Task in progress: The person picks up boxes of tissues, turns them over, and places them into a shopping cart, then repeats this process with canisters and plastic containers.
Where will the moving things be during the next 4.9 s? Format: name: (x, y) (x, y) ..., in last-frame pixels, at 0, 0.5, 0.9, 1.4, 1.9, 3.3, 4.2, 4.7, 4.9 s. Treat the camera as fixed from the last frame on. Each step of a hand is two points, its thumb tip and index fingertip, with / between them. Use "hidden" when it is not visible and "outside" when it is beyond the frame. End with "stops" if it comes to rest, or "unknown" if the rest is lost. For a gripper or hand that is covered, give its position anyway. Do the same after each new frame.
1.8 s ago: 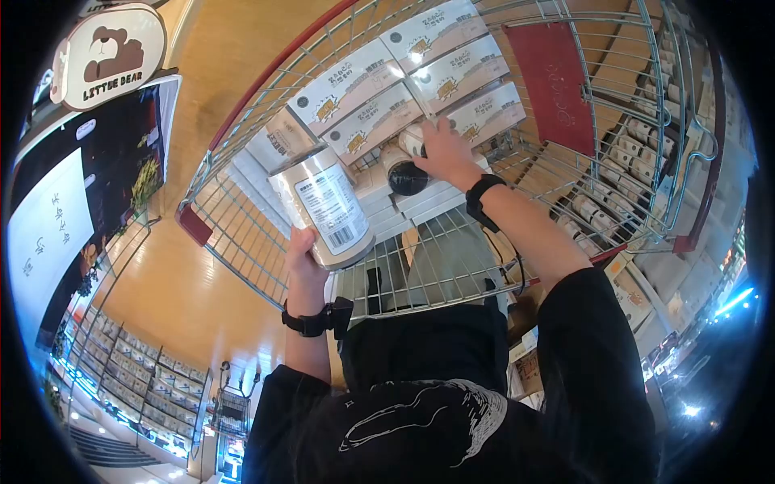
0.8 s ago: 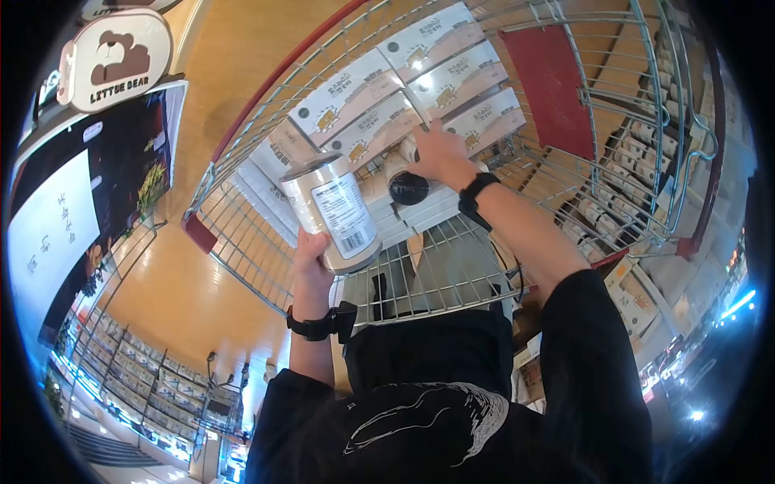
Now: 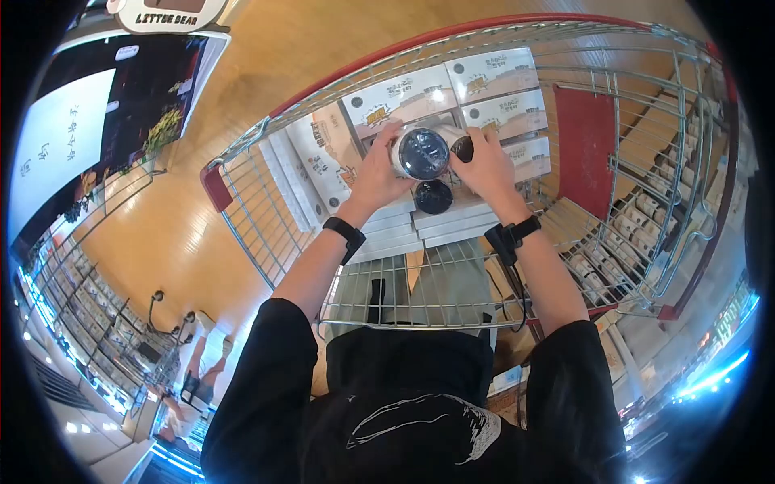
large white canister with dark lid: (420, 154) (406, 170) (390, 173) (398, 167) (398, 167) (398, 167) hidden hidden hidden
white canister with black lid: (455, 144) (439, 145) (436, 149) (451, 150) (451, 150) (451, 150) hidden hidden hidden
wire shopping cart with red trim: (472, 181) (472, 181) (472, 181) (472, 181) (545, 227) (555, 164) (677, 145) (662, 81) (658, 62)
left hand: (420, 177)/(397, 126) (405, 189)/(385, 146) (390, 201)/(368, 159) (414, 282)/(410, 253) (545, 340)/(547, 321) (603, 287)/(601, 272) (673, 201)/(677, 174) (662, 109)/(654, 82) (660, 83)/(649, 58)
right hand: (449, 156)/(469, 131) (438, 153)/(458, 130) (440, 163)/(464, 130) (521, 304)/(528, 277) (559, 390)/(565, 376) (536, 362)/(539, 349) (642, 376)/(648, 374) (659, 366)/(656, 384) (666, 367)/(664, 386)

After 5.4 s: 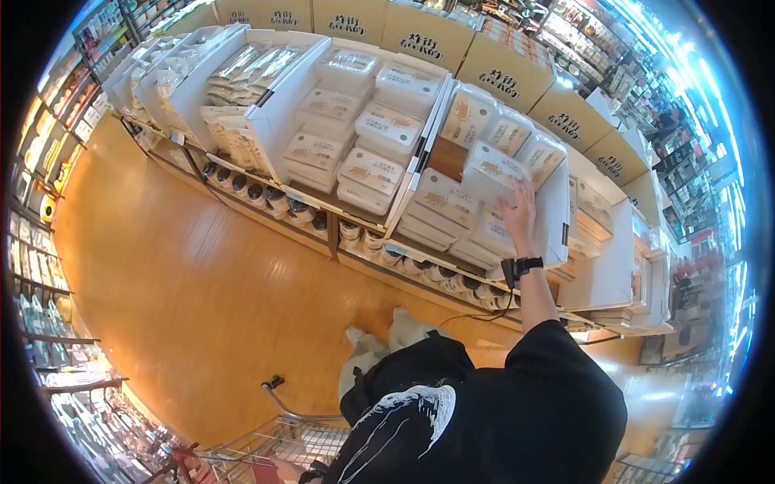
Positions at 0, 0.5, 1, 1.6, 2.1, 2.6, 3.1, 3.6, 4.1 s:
wire shopping cart with red trim: (272, 456) (259, 438) (247, 409) (293, 396) stops
wrapped pack of plastic takeout containers: (494, 173) (519, 154) (446, 217) (414, 246) (464, 203) (416, 247) (402, 272) (409, 270) (343, 391)
wrapped pack of plastic takeout containers: (541, 157) (541, 157) (541, 157) (541, 157) (541, 157) (541, 157) (540, 164) (541, 211) (369, 319)
left hand: (272, 454)/(271, 460) (261, 427)/(272, 429) (255, 384)/(249, 389) (228, 381)/(222, 363) (415, 225)/(398, 201) (374, 261)/(379, 246) (368, 301)/(363, 281) (383, 300)/(359, 278) (354, 389)/(312, 389)
right hand: (501, 199)/(515, 178) (529, 188)/(530, 177) (474, 248)/(480, 214) (457, 267)/(444, 233) (504, 238)/(504, 203) (557, 162)/(561, 136) (549, 168)/(554, 151) (579, 194)/(564, 183) (371, 273)/(351, 285)

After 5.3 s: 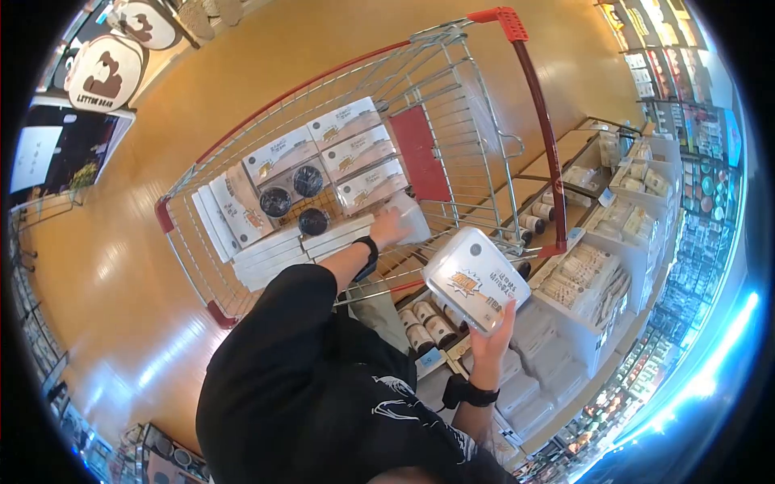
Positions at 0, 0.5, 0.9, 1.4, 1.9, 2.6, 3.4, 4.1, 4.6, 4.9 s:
wrapped pack of plastic takeout containers: (477, 280) (487, 249) (491, 248) (461, 243) (398, 210) (388, 188) (389, 189) (380, 125) stops
left hand: (409, 230)/(396, 211) (408, 236)/(432, 207) (399, 241)/(418, 200) (390, 224)/(398, 210) (352, 212)/(349, 204) (325, 229)/(323, 218) (310, 245)/(308, 230) (336, 271)/(336, 256) (471, 371)/(470, 370) (502, 434)/(500, 429)
right hand: (514, 302)/(499, 287) (528, 259)/(514, 246) (530, 255)/(516, 245) (496, 243)/(491, 230) (412, 206)/(427, 177) (403, 182)/(408, 168) (394, 213)/(378, 167) (341, 171)/(356, 140) (507, 389)/(520, 368) (487, 452)/(497, 445)

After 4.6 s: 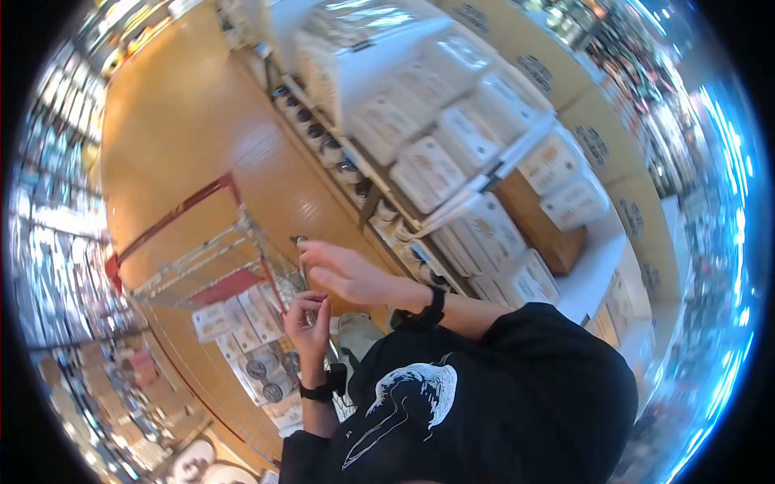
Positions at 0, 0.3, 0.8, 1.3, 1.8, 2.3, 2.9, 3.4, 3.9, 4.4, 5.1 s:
wrapped pack of plastic takeout containers: (487, 230) (487, 230) (479, 227) (516, 240) (503, 243) (412, 230) (312, 293) (328, 285) (316, 297) (326, 313) (297, 403)
left hand: (321, 301)/(317, 305) (434, 240)/(430, 238) (478, 244)/(469, 253) (513, 267)/(514, 239) (515, 276)/(491, 215) (427, 274)/(383, 228) (311, 313)/(365, 314) (298, 302)/(341, 286) (319, 358)/(306, 294) (287, 386)/(257, 305) (271, 447)/(258, 422)
right hand: (314, 278)/(302, 251) (500, 234)/(498, 210) (497, 240)/(516, 222) (557, 256)/(560, 244) (541, 240)/(526, 232) (520, 224)/(485, 204) (389, 290)/(388, 240) (407, 295)/(392, 249) (414, 289)/(373, 274) (392, 259)/(351, 275) (285, 342)/(291, 377)

